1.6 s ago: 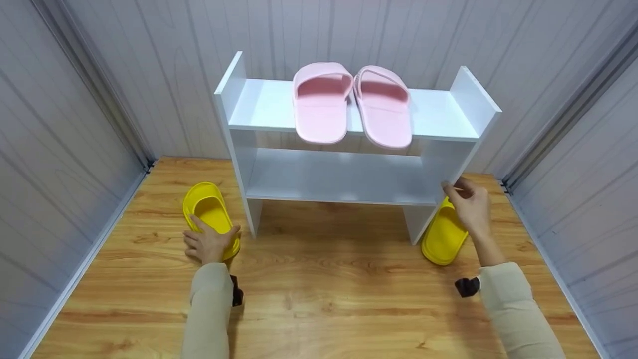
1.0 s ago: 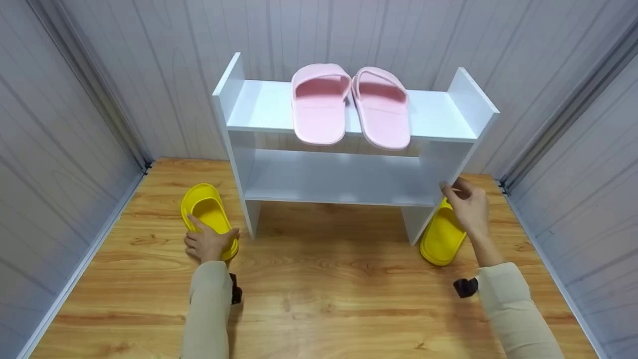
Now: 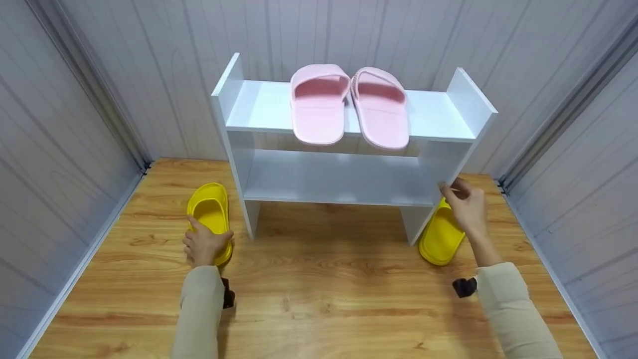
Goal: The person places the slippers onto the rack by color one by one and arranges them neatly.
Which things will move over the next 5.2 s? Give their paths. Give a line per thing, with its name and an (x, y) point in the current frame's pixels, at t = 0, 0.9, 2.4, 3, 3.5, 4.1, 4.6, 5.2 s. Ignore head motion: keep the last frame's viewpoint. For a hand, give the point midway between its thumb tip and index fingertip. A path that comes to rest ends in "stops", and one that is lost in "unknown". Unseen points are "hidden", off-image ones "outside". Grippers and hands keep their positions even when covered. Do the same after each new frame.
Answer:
yellow slipper: (209, 221) (213, 223) (194, 253) (198, 263) (208, 260) (227, 253) (240, 241) (254, 230)
left hand: (206, 222) (205, 224) (180, 251) (185, 260) (197, 257) (214, 250) (221, 241) (237, 231)

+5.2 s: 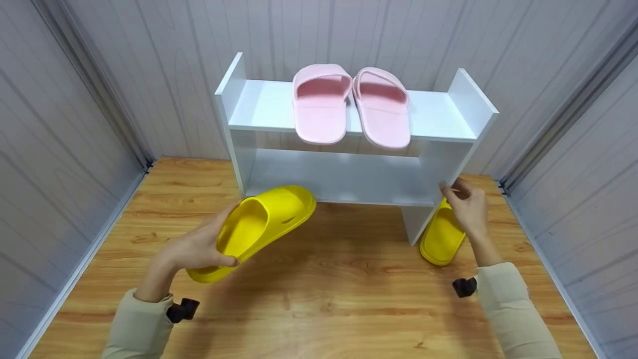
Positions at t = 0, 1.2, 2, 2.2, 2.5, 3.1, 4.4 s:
yellow slipper: (255, 228) (279, 193) (279, 190) (277, 192) (279, 191) (296, 186) (307, 177)
left hand: (238, 229) (265, 200) (260, 201) (249, 211) (251, 218) (276, 213) (293, 202)

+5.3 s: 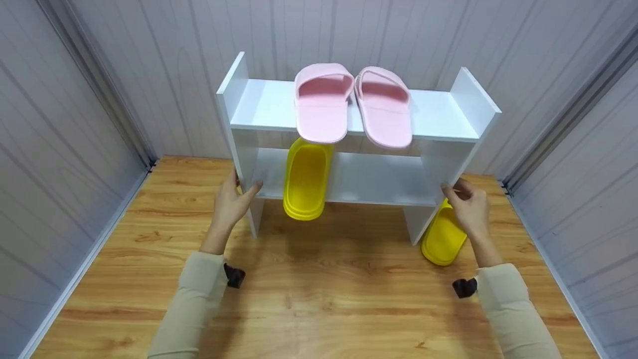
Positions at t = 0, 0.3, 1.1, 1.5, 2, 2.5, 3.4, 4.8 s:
right hand: (443, 180) (442, 181) (469, 187) (471, 204) (460, 218) (452, 224) (448, 226) (450, 230)

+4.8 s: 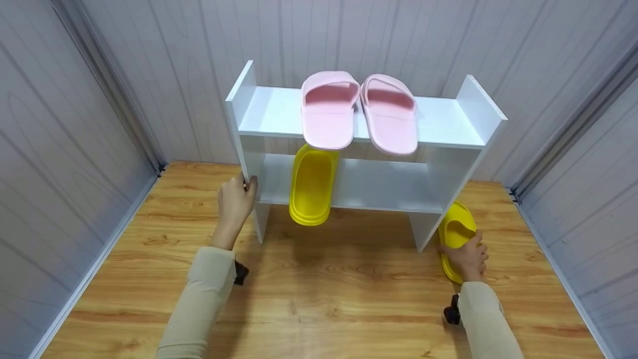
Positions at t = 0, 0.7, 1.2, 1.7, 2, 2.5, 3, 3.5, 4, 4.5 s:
yellow slipper: (459, 240) (460, 243) (464, 245) (469, 252) (472, 256) (478, 266) (471, 278) (439, 275) (419, 262) (417, 253)
right hand: (457, 237) (459, 240) (464, 240) (469, 244) (470, 249) (479, 259) (473, 270) (443, 269) (427, 259) (429, 250)

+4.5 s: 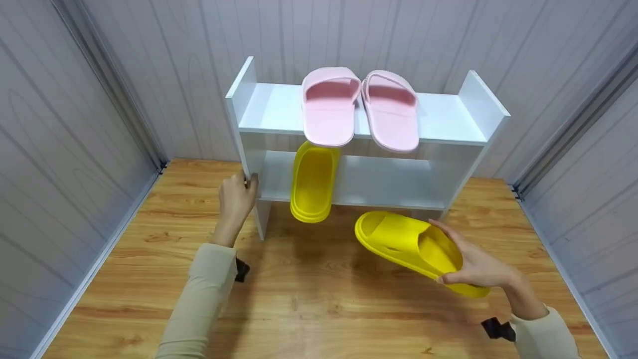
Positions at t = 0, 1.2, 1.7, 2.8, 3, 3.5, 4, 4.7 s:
yellow slipper: (419, 250) (418, 206) (410, 199) (408, 190) (410, 191) (410, 191) (394, 188) (377, 185)
right hand: (430, 247) (425, 207) (414, 201) (417, 201) (429, 209) (437, 217) (418, 216) (391, 216)

